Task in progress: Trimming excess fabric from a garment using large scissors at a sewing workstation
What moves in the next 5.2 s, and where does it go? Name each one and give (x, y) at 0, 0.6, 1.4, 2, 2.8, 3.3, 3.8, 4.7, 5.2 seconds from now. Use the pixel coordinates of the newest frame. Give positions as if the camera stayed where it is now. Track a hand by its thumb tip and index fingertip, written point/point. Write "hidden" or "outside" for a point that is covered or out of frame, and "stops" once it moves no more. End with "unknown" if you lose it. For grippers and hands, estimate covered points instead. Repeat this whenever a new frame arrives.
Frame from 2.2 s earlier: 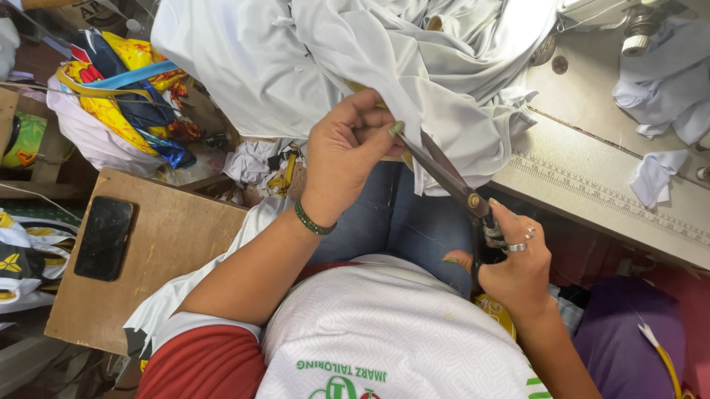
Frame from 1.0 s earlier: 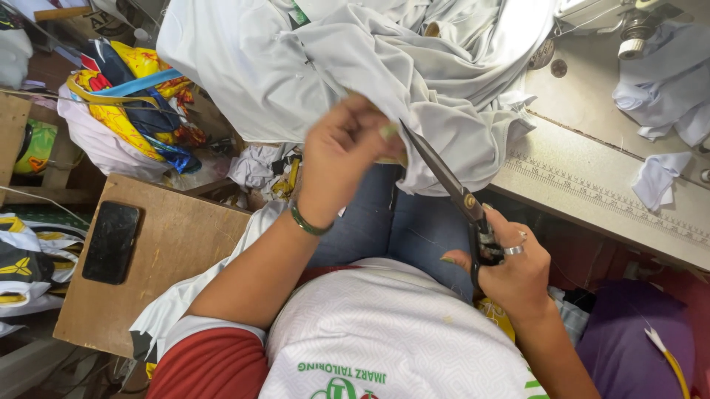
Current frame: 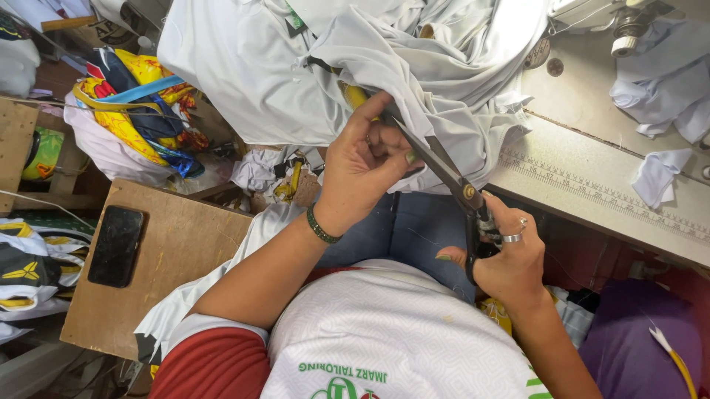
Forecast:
large black tailor's scissors: (469, 194) (472, 202) (481, 199) (478, 189) (493, 228) (463, 253) (467, 235) (533, 128) (545, 185)
white jersey with yellow and black trim: (422, 75) (424, 77) (434, 76) (438, 76) (424, 93) (422, 96) (417, 91) (441, 66) (397, 55)
left hand: (415, 155)/(389, 95) (416, 160)/(395, 102) (422, 148)/(409, 103) (434, 169)/(417, 105) (425, 181)/(424, 168) (399, 153)/(399, 154) (399, 170)/(395, 161) (418, 35)/(413, 46) (381, 83)/(380, 89)
right hand: (440, 248)/(490, 193) (451, 254)/(489, 208) (454, 250)/(500, 203) (448, 241)/(495, 195) (496, 313)/(500, 238) (487, 341)/(469, 263) (481, 320)/(470, 257) (504, 182)/(550, 136) (511, 252)/(554, 199)

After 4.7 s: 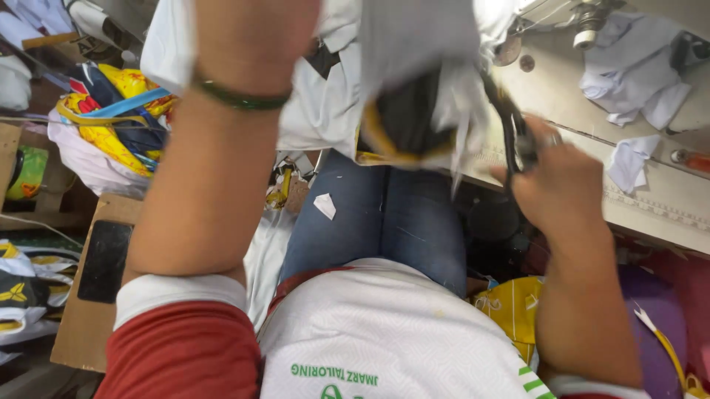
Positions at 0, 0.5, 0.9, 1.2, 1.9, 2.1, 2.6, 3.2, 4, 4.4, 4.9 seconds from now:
large black tailor's scissors: (510, 120) (526, 174) (468, 199) (477, 220) (451, 237) (441, 225) (433, 220) (462, 220) (471, 213) (474, 211) (472, 207)
white jersey with yellow and black trim: (416, 61) (374, 53) (368, 52) (369, 68) (361, 72) (358, 72) (358, 71) (364, 75) (369, 66) stops
left hand: (393, 33)/(389, 45) (361, 81)/(361, 87) (401, 135)/(392, 107) (380, 164)/(382, 148) (370, 177)/(374, 139) (369, 187)/(377, 146) (367, 195)/(378, 149) (383, 171)/(382, 167) (393, 146)/(387, 129) (399, 156)/(392, 129) (402, 157)/(394, 129)
right hand: (487, 173)/(528, 126) (498, 241)/(536, 188) (447, 262)/(492, 206) (467, 283)/(485, 230) (480, 312)/(461, 241) (477, 300)/(453, 229) (468, 293)/(444, 224) (452, 286)/(481, 225) (449, 262)/(494, 206) (451, 260)/(497, 205) (450, 256)/(496, 201)

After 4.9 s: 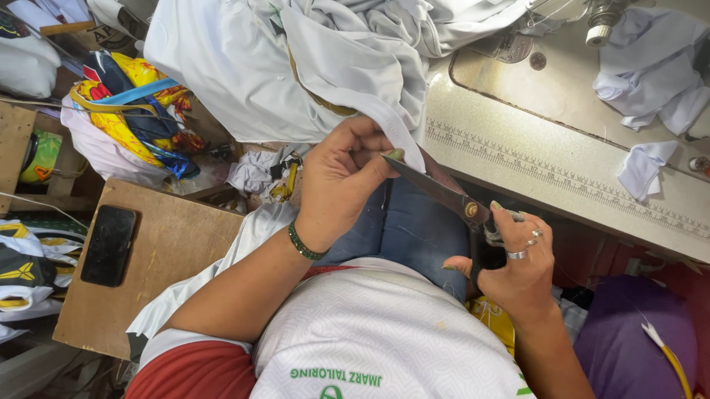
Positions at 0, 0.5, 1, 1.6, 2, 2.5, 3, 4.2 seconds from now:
large black tailor's scissors: (472, 209) (471, 212) (465, 205) (462, 202) (455, 193) (458, 190) (464, 192) (467, 194)
white jersey with yellow and black trim: (366, 61) (369, 65) (368, 61) (362, 58) (366, 57) (372, 55) (375, 52) (383, 58)
left hand: (399, 155)/(391, 126) (405, 162)/(398, 132) (413, 173)/(381, 107) (381, 131)/(374, 102) (389, 148)/(382, 114) (400, 164)/(385, 111) (400, 136)/(395, 110) (391, 137)/(383, 96)
right hand: (447, 259)/(496, 205) (444, 266)/(490, 210) (444, 260)/(486, 209) (443, 258)/(482, 207) (434, 253)/(476, 194) (439, 246)/(479, 193) (441, 243)/(486, 191) (448, 248)/(485, 201)

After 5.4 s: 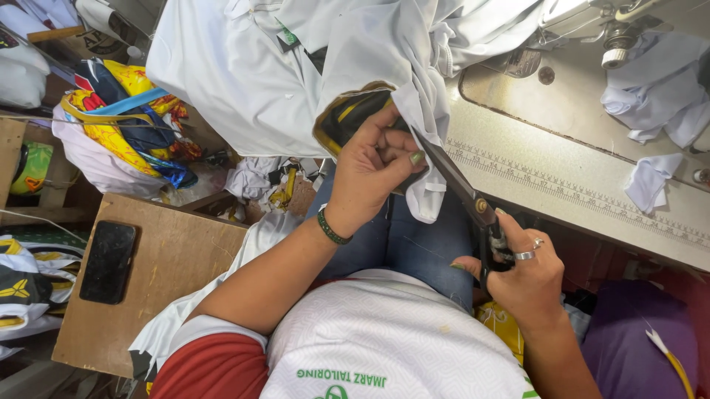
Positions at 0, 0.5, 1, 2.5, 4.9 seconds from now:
large black tailor's scissors: (480, 206) (483, 204) (485, 201) (474, 192) hidden
white jersey with yellow and black trim: (394, 72) (396, 69) (395, 76) (426, 89) hidden
left hand: (421, 158)/(406, 109) (421, 161)/(410, 120) (420, 139)/(417, 132) (442, 134)/(440, 136) unknown
right hand: (458, 261)/(503, 213) (461, 255)/(504, 212) (457, 246)/(509, 203) (457, 267)/(489, 199) unknown

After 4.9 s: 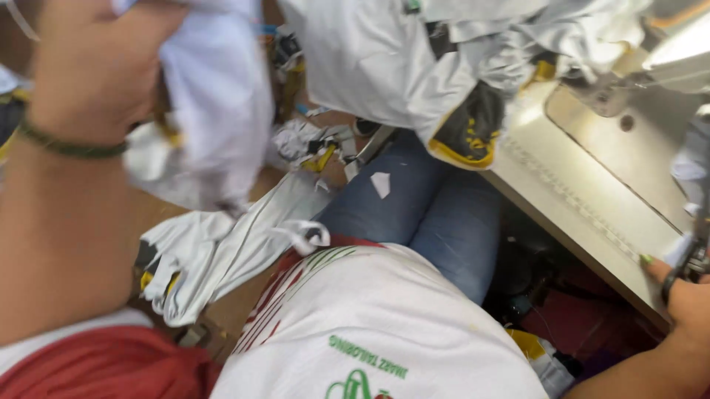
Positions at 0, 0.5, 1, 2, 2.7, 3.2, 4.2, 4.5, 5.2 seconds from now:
large black tailor's scissors: hidden hidden (683, 234) (699, 218) outside outside (572, 168) (551, 90) (539, 84)
white jersey with yellow and black trim: hidden (196, 190) (215, 244) (282, 201) stops
white jersey with green label: (499, 22) (499, 22) (499, 22) (499, 22) (499, 22) outside (512, 49) (442, 9) (122, 176)

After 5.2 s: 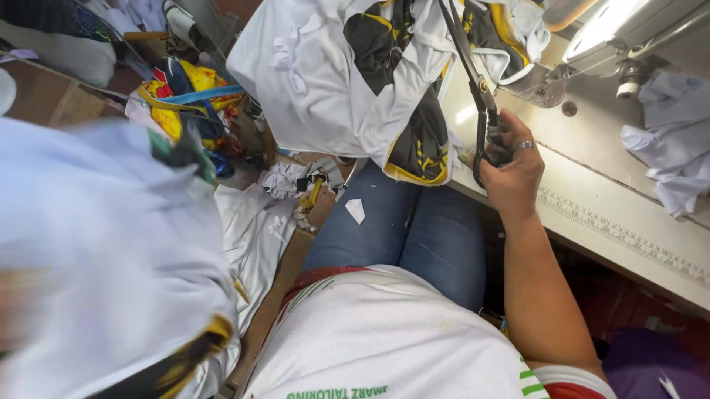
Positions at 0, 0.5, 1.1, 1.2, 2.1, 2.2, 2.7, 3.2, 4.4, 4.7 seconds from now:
large black tailor's scissors: (481, 89) (496, 91) (531, 130) (533, 128) (550, 130) (552, 144) (511, 213) (497, 202) (449, 213) (464, 237)
white jersey with green label: (117, 260) (351, 226) stops
white jersey with black and yellow panels: (344, 83) (344, 83) (353, 75) (376, 79) (404, 71) (421, 81) (395, 78) (389, 56) (378, 87) (384, 82)
left hand: (96, 281)/(109, 271) (261, 251)/(254, 241) (446, 15)/(455, 12) outside (484, 48)/(477, 68) (487, 52)/(486, 70) (455, 101)/(457, 105) (459, 171)/(472, 168) (383, 183)/(379, 176) (401, 175)/(401, 159)
right hand: (464, 152)/(502, 113) (471, 154)/(512, 115) (504, 190)/(549, 152) (504, 189)/(550, 151) (504, 191)/(561, 155) (505, 207)/(562, 170) (494, 296)/(513, 229) (473, 282)/(502, 212) (434, 282)/(466, 223) (445, 297)/(486, 247)

